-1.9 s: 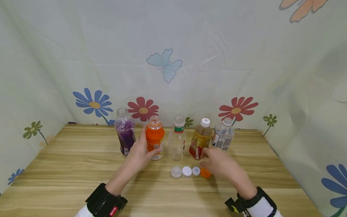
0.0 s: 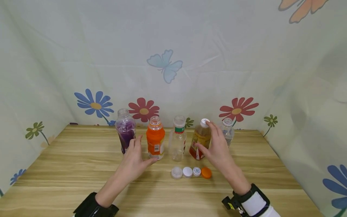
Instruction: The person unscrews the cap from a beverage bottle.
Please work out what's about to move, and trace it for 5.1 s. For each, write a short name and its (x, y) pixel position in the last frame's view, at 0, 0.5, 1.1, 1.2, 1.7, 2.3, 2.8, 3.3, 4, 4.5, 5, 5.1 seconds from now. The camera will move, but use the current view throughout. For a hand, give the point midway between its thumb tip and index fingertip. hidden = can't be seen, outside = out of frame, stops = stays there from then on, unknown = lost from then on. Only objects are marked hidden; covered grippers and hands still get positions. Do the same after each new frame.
iced tea bottle with yellow and red label: (200, 142) (199, 143) (196, 144) (196, 144) (198, 143) (199, 141) (200, 141) (198, 144) (189, 150) (180, 153) stops
white cap of the iced tea bottle: (205, 122) (203, 126) (201, 126) (201, 126) (205, 125) (208, 124) (208, 125) (207, 126) (200, 131) (198, 134) stops
right hand: (203, 133) (203, 134) (202, 134) (202, 134) (204, 134) (206, 132) (205, 131) (204, 132) (196, 137) (193, 138) stops

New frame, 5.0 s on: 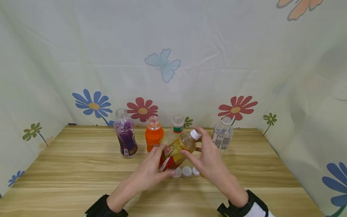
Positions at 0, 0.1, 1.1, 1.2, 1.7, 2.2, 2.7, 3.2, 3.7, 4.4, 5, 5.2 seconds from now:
iced tea bottle with yellow and red label: (177, 153) (177, 153) (171, 153) (171, 153) (171, 154) (170, 155) (170, 156) stops
white cap of the iced tea bottle: (195, 134) (195, 134) (191, 140) (191, 140) (193, 143) (193, 144) stops
right hand: (190, 138) (190, 139) (189, 137) (189, 138) (193, 143) (198, 146) (198, 146) (198, 147) (198, 148) (200, 149) (196, 147) (195, 146)

